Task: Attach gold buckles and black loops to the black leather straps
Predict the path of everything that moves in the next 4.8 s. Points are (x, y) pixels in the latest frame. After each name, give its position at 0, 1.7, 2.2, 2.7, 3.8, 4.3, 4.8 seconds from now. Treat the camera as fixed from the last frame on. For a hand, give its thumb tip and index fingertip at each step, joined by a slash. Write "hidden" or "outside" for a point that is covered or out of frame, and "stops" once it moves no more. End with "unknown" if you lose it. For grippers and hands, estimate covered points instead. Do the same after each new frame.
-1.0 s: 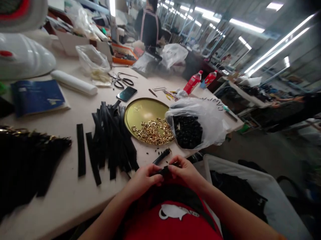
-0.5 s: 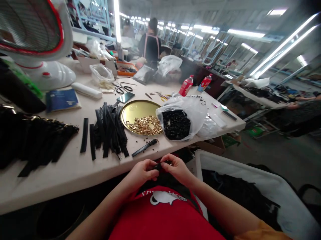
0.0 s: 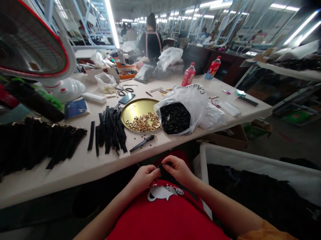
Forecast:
black strap with gold buckle: (161, 170) hidden hidden (159, 176) (142, 159) (57, 156) hidden
black strap with gold buckle: (142, 143) (142, 143) (142, 143) (142, 143) (142, 143) (143, 145) (149, 141)

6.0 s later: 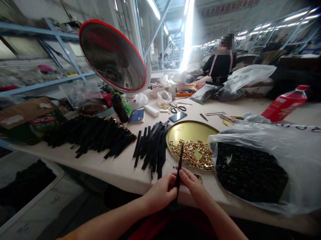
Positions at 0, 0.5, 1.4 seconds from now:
plain black leather strap: (179, 172) (196, 167) (234, 174)
left hand: (176, 187)/(178, 184) (158, 141)/(158, 142) (141, 124)/(147, 127)
right hand: (181, 172)/(177, 169) (195, 163)/(189, 160) (240, 179)/(233, 165)

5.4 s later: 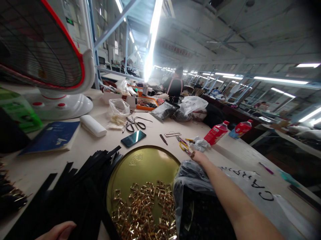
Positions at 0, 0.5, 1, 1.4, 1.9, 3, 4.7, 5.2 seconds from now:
small thread snips: hidden (187, 137) (197, 146) (162, 178) (117, 230) outside outside outside
right hand: (191, 154)/(192, 153) (185, 139)/(185, 138) (199, 144)/(200, 141) (157, 185)/(152, 179) (105, 233)/(110, 224) outside outside outside

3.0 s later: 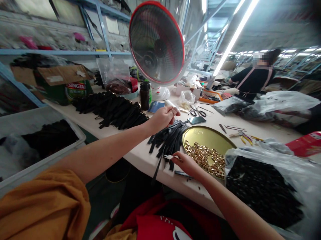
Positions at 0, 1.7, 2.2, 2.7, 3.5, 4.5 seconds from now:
small thread snips: (171, 157) (168, 150) (184, 146) (182, 139) (197, 144) (209, 157)
plain black leather strap: (159, 165) (156, 156) stops
left hand: (177, 109)/(179, 116) (129, 123)/(130, 127) unknown
right hand: (172, 159)/(171, 158) (169, 150)/(169, 151) (181, 143)/(180, 146) (182, 138)/(182, 142) (198, 141)/(195, 146) (207, 153)/(202, 153)

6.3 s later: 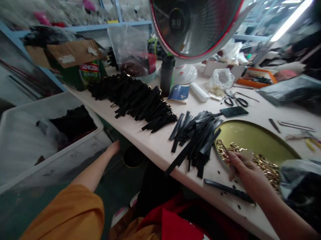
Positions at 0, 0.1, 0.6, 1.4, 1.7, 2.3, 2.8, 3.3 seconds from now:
small thread snips: (228, 155) (232, 154) (239, 156) (261, 173) (253, 170) (251, 165) (242, 161) (240, 151)
plain black leather strap: hidden hidden hidden hidden hidden hidden (218, 109) (204, 168)
left hand: (125, 144)/(124, 142) (120, 141)/(119, 143) (185, 151)/(185, 142) (205, 118)/(201, 115) (206, 116)/(201, 116) (214, 109)/(210, 111) (246, 63)/(242, 67) (244, 97)/(240, 100)
right hand: (230, 154)/(226, 160) (234, 151)/(228, 156) (236, 157)/(227, 159) (256, 175)/(245, 177) (250, 171)/(237, 172) (245, 167)/(240, 173) (241, 160)/(225, 161) (238, 152)/(222, 151)

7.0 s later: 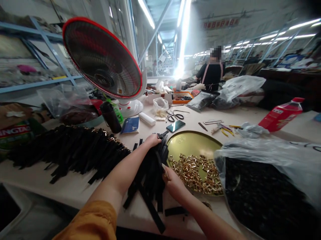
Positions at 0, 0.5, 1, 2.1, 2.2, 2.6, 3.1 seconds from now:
plain black leather strap: hidden hidden hidden hidden hidden (155, 146) (149, 152)
left hand: (160, 140)/(158, 139) (153, 138)/(152, 135) (156, 133)/(155, 134) (165, 137)/(163, 135) (166, 135)/(163, 134) (155, 124)/(156, 126) (150, 123)/(150, 123)
right hand: (163, 175)/(158, 166) (159, 172)/(155, 164) (160, 167)/(159, 164) (160, 167)/(158, 167) (160, 167)/(158, 166) (161, 168)/(158, 167) (162, 165)/(161, 167)

